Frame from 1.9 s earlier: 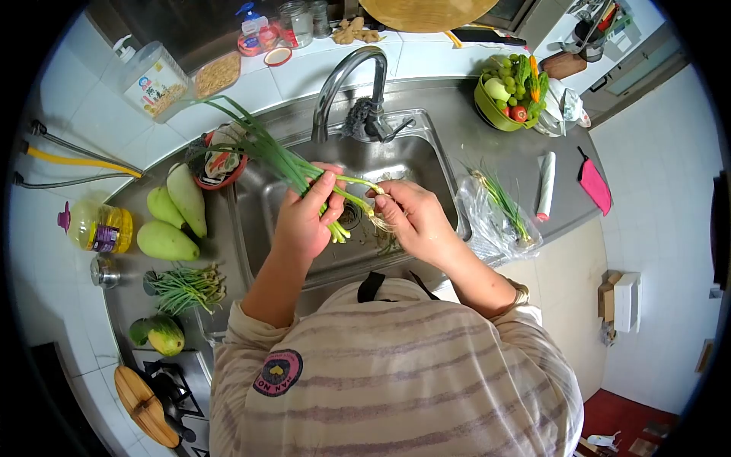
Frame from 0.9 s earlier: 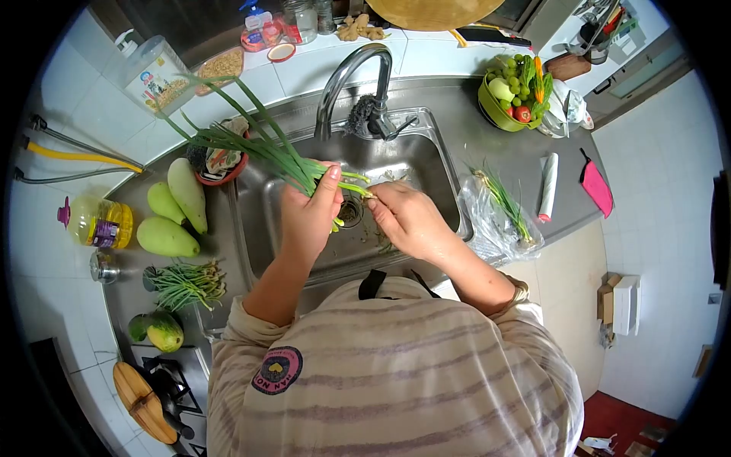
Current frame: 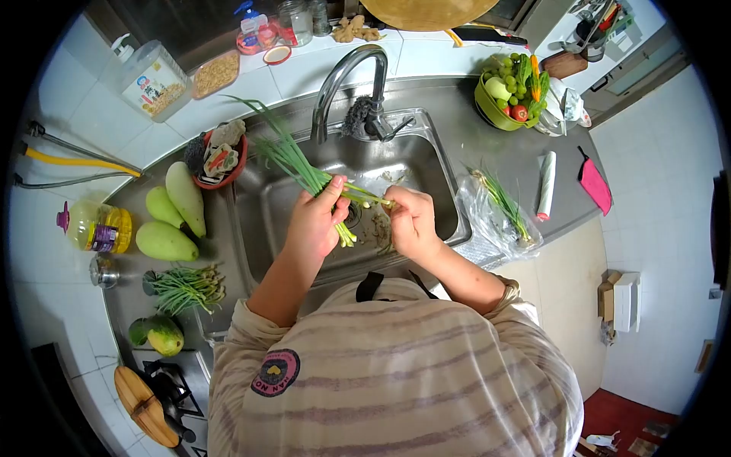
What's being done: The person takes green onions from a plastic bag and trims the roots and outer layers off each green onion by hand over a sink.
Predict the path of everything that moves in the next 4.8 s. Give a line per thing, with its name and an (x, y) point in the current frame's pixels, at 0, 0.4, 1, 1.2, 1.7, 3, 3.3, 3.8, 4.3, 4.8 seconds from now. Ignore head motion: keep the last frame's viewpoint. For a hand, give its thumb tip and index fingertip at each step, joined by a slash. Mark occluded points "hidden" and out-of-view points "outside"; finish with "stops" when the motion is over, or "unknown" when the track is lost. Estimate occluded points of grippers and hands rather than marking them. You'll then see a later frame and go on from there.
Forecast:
bunch of green onions: (305, 174) (294, 173) (330, 169) (337, 157) (426, 158) (382, 135) (378, 129) (387, 135) (376, 125) (418, 135)
single green onion with white bulb: hidden hidden hidden hidden (513, 209) (411, 145) (412, 148) (421, 157) (414, 151) hidden
left hand: (338, 178)/(340, 184) (327, 176)/(331, 178) (352, 177)/(363, 179) (355, 168)/(366, 173) (440, 176)/(444, 182) (422, 148)/(424, 145) (424, 150)/(426, 144) (436, 157)/(437, 149) (409, 143)/(413, 144) (432, 154)/(440, 154)
right hand: (383, 208)/(383, 210) (409, 167)/(406, 150) (374, 233)/(377, 222) (453, 223)/(454, 215) (530, 233)/(534, 232) (500, 180)/(499, 185) (489, 176)/(480, 165) (482, 180)/(475, 183) (483, 193)/(482, 188) (527, 223)/(526, 223)

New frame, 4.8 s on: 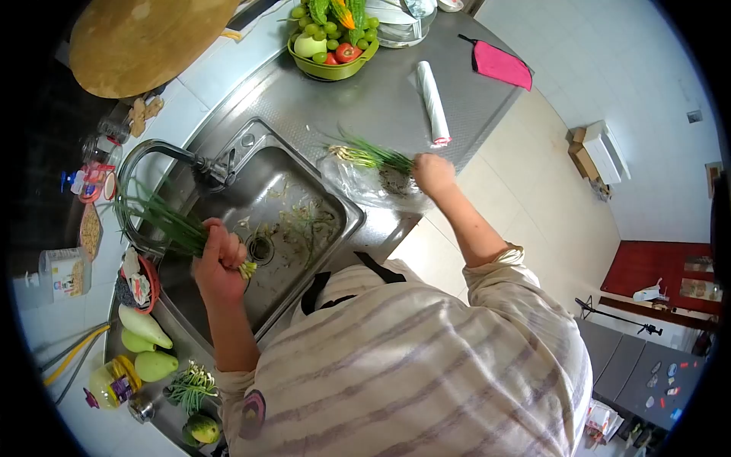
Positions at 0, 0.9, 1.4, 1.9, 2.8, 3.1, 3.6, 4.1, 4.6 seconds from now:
bunch of green onions: (184, 231) (241, 197) (261, 181) (254, 162) (162, 257) (150, 262) (123, 294) (113, 316) (141, 283)
few long green onions: (385, 158) (287, 186) (374, 107) (298, 129) (177, 256) (170, 264) (159, 287) (155, 295) (172, 285)
left hand: (211, 230)/(217, 223) (287, 213)/(290, 203) (306, 201)/(308, 197) (291, 174)/(298, 162) (202, 264)/(203, 257) (179, 262)/(181, 257) (150, 290)/(152, 278) (145, 308)/(142, 295) (187, 276)/(180, 270)
right hand: (415, 169)/(417, 168) (325, 208)/(321, 207) (366, 169)/(361, 164) (367, 188)/(346, 190) (221, 261)/(212, 250) (219, 249)/(222, 247) (258, 251)/(267, 248) (225, 256)/(215, 246) (224, 252)/(220, 245)

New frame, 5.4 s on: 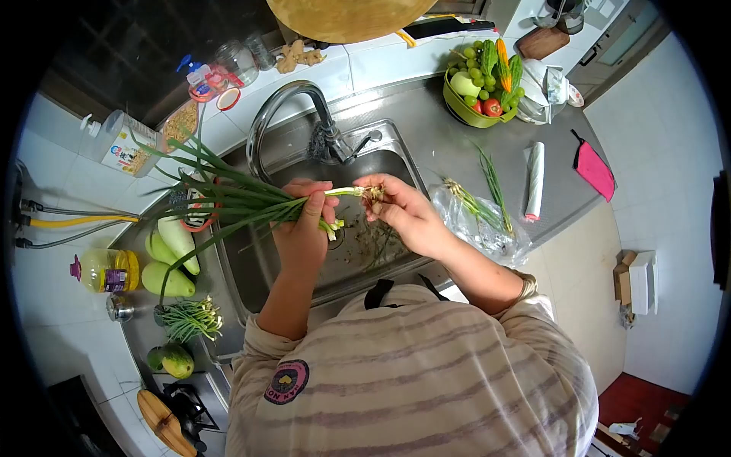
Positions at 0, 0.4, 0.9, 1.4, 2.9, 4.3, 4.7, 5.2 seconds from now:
bunch of green onions: (258, 201) (267, 195) (256, 202) (260, 199) (374, 176) (336, 185) (316, 175) (303, 175)
few slender green onions: (493, 186) (493, 186) (493, 186) (493, 186) (497, 188) (361, 182) (349, 191) (339, 187)
left hand: (321, 196)/(320, 193) (332, 197)/(335, 192) (314, 197)/(313, 193) (320, 198)/(319, 195) (391, 203)/(401, 197) (372, 211)/(377, 199) (345, 193)/(355, 185) (330, 189)/(338, 178)
right hand: (374, 204)/(361, 193) (374, 203)/(372, 193) (397, 179)/(390, 169) (372, 203)/(368, 200) (509, 223)/(513, 224) (395, 228)/(396, 219) (407, 231)/(408, 227) (399, 224)/(395, 210)

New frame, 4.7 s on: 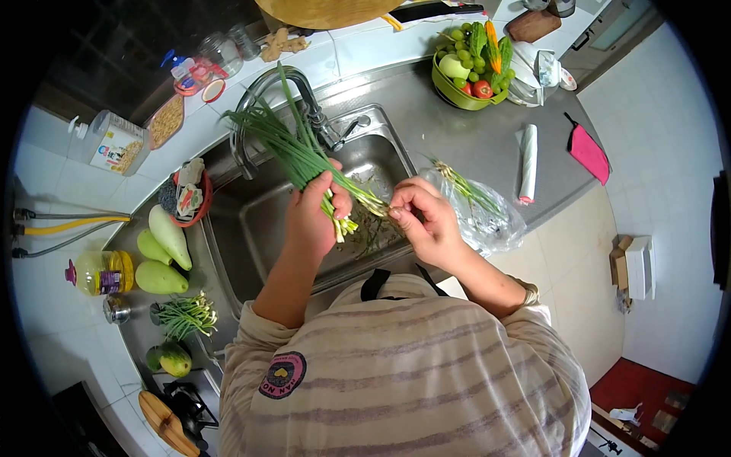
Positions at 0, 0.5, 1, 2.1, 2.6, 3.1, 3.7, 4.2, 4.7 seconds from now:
bunch of green onions: (298, 159) (285, 160) (282, 164) (286, 158) (295, 157) (285, 172) (307, 155) (302, 155) (288, 158)
few slender green onions: (335, 175) (325, 170) (437, 132) (352, 156) (360, 152) (363, 157) (337, 156) stops
left hand: (329, 176)/(339, 167) (312, 172)/(321, 161) (336, 181)/(335, 175) (337, 181)/(337, 177) (343, 180)/(343, 177) (331, 185)/(326, 177) (340, 175)/(344, 165) (344, 172)/(345, 170) (337, 170)/(333, 169)
right hand: (395, 213)/(396, 209) (387, 206)/(381, 191) (413, 164)/(410, 161) (372, 201)/(363, 212) (375, 192)/(373, 203) (385, 170)/(379, 173) (376, 193)/(361, 189) (375, 183)/(373, 178) (372, 180)/(369, 173)

